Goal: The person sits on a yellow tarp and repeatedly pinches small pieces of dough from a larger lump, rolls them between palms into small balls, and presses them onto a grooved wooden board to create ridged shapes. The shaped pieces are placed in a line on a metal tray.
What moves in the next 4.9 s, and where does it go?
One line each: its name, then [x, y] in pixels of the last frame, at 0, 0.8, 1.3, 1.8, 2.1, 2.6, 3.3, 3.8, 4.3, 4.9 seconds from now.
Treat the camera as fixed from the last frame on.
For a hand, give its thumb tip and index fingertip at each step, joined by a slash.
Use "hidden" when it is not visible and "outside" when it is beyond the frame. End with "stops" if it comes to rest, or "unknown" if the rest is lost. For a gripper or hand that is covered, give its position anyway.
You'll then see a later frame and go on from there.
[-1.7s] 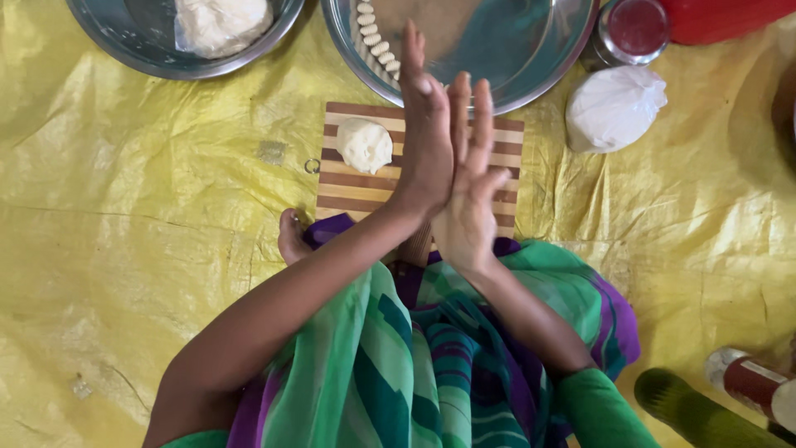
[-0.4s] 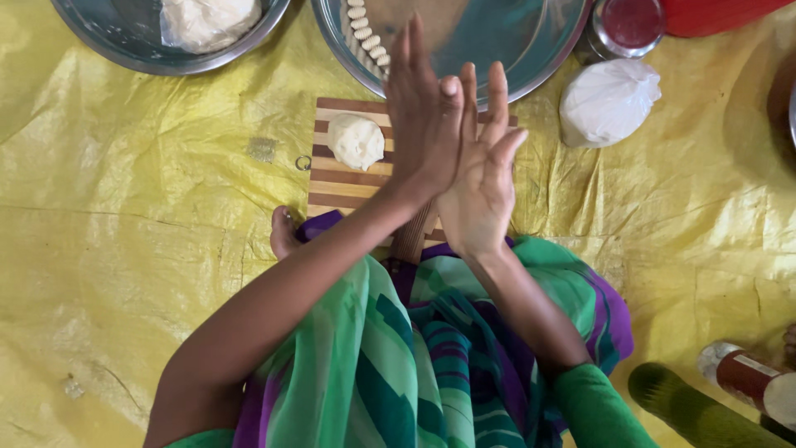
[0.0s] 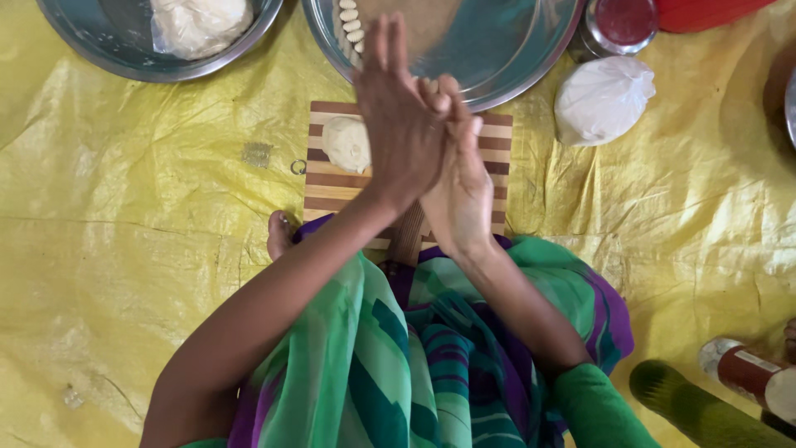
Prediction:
grooved wooden board: [407, 234] [433, 189] [424, 184] [422, 192] [407, 191] [409, 197] [420, 199] stops
small dough piece: hidden hidden hidden [452, 153] [449, 151] [445, 149] [425, 178] [430, 173] [426, 182] [424, 181]
left hand: [440, 89]/[392, 32] [432, 253]/[407, 194] [430, 227]/[399, 174] [430, 238]/[397, 185] [419, 232]/[383, 202] [424, 227]/[415, 217] [430, 227]/[418, 217] [429, 221]/[417, 214] [431, 219]/[418, 213] [428, 226]/[413, 215]
right hand: [482, 126]/[449, 85] [466, 128]/[458, 124] [464, 135]/[460, 140] [457, 143]/[450, 151] [454, 146]/[445, 147] [443, 151]/[443, 142] [425, 182]/[425, 171] [438, 171]/[427, 167] [433, 180]/[427, 177] [429, 183]/[427, 150]

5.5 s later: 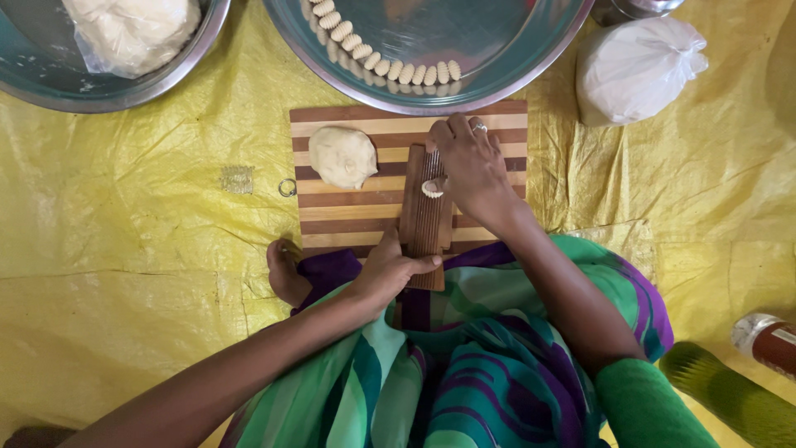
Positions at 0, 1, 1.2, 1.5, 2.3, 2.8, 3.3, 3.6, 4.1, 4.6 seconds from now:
small dough piece: [432, 188] [432, 162] [433, 163] [428, 161] [476, 57] [472, 61] [471, 61] [468, 63] [476, 56] [476, 56]
left hand: [440, 258]/[414, 229] [429, 255]/[412, 230] [428, 256]/[411, 233] [420, 258]/[404, 224] [394, 249]/[376, 225] [391, 246]/[379, 226] [383, 247]/[373, 228] [384, 245]/[374, 225] [339, 194]/[341, 161] [345, 178]/[365, 135]
right hand: [442, 181]/[437, 148] [450, 164]/[428, 152] [450, 160]/[423, 157] [439, 155]/[428, 145] [484, 54]/[485, 52] [495, 49]/[485, 44] [480, 61]/[470, 47] [483, 69]/[465, 53] [404, 120]/[398, 118] [383, 163]/[379, 141]

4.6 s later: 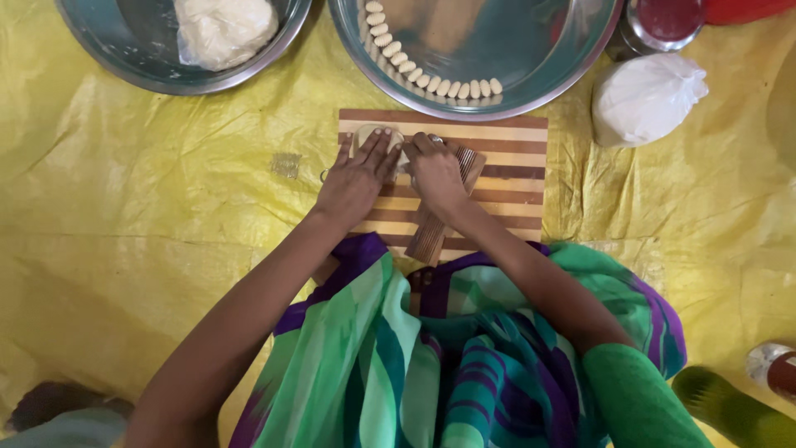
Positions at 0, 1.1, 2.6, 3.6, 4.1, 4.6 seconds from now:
left hand: [374, 178]/[395, 143] [378, 182]/[400, 144] [377, 176]/[397, 141] [385, 181]/[396, 151] [420, 107]/[454, 94] [416, 110]/[464, 84]
right hand: [408, 169]/[406, 149] [407, 160]/[407, 151] [400, 169]/[405, 162] [422, 161]/[418, 153] [436, 188]/[418, 173] [441, 254]/[421, 145]

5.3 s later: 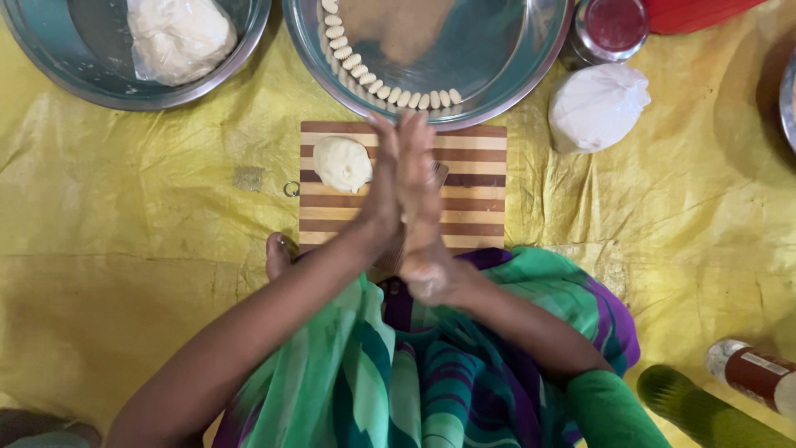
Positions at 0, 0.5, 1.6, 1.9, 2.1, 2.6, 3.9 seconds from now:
grooved wooden board: [419, 214] [419, 214] [419, 214] [419, 214] [419, 214] [419, 214] [402, 201]
small dough piece: hidden hidden hidden [412, 220] [417, 210] [419, 227] [447, 168]
left hand: [374, 114]/[416, 96] [374, 123]/[420, 95] [382, 118]/[427, 106] [374, 118]/[420, 106] [372, 120]/[414, 107] [383, 130]/[421, 108] [413, 249]/[378, 185]
right hand: [425, 248]/[430, 136] [433, 234]/[439, 131] [471, 202]/[457, 113] [475, 208]/[460, 118] [472, 204]/[464, 113] [466, 196]/[451, 114] [444, 168]/[445, 161]

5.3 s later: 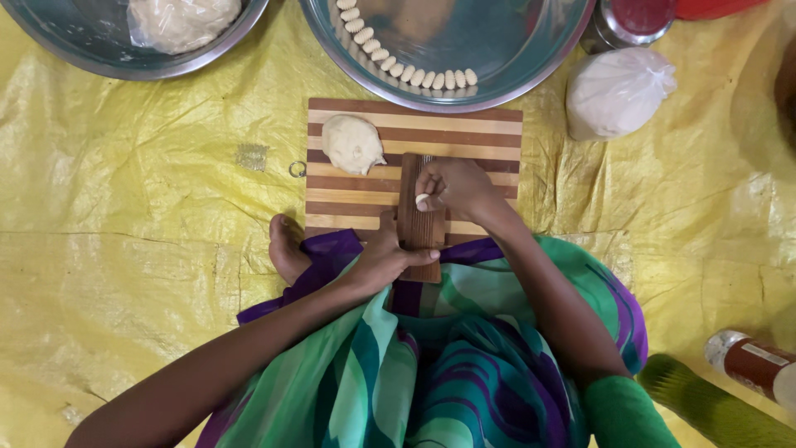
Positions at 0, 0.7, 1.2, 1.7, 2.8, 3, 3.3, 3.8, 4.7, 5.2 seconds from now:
small dough piece: [422, 200] [424, 177] [432, 168] [426, 162] [487, 61] [489, 66] [487, 71] [487, 80] stops
left hand: [438, 251]/[410, 218] [435, 253]/[411, 220] [431, 252]/[406, 220] [428, 255]/[403, 222] [382, 238]/[363, 201] [376, 240]/[358, 202] [379, 237]/[359, 201] [367, 178]/[377, 145] [376, 183]/[375, 138] [371, 184]/[371, 140]
right hand: [420, 209]/[423, 192] [428, 173]/[433, 150] [451, 171]/[436, 152] [437, 160]/[430, 151] [499, 60]/[492, 54] [507, 62]/[496, 56] [507, 70]/[488, 56] [393, 168]/[389, 145] [393, 174]/[392, 166] [386, 172]/[396, 159]

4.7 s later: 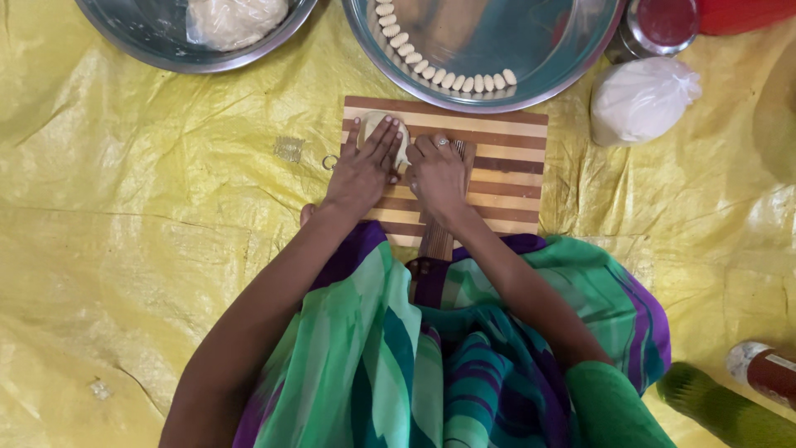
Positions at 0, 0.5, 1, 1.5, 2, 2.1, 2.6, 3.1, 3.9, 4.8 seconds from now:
small dough piece: hidden hidden hidden hidden hidden hidden [407, 162] [403, 150] hidden [437, 212]
left hand: [396, 177]/[398, 134] [392, 178]/[394, 136] [391, 179]/[394, 136] [390, 178]/[392, 135] [389, 176]/[392, 135] [389, 178]/[393, 135] [392, 187]/[406, 146] [387, 151]/[396, 129] [425, 130]/[445, 105] [392, 105]/[438, 73]
right hand: [414, 168]/[413, 160] [407, 166]/[417, 154] [408, 164]/[412, 157] [404, 165]/[410, 159] [404, 166]/[412, 158] [406, 167]/[411, 158] [407, 169]/[414, 162] [419, 148]/[413, 151] [403, 184]/[412, 98] [488, 203]/[470, 101]

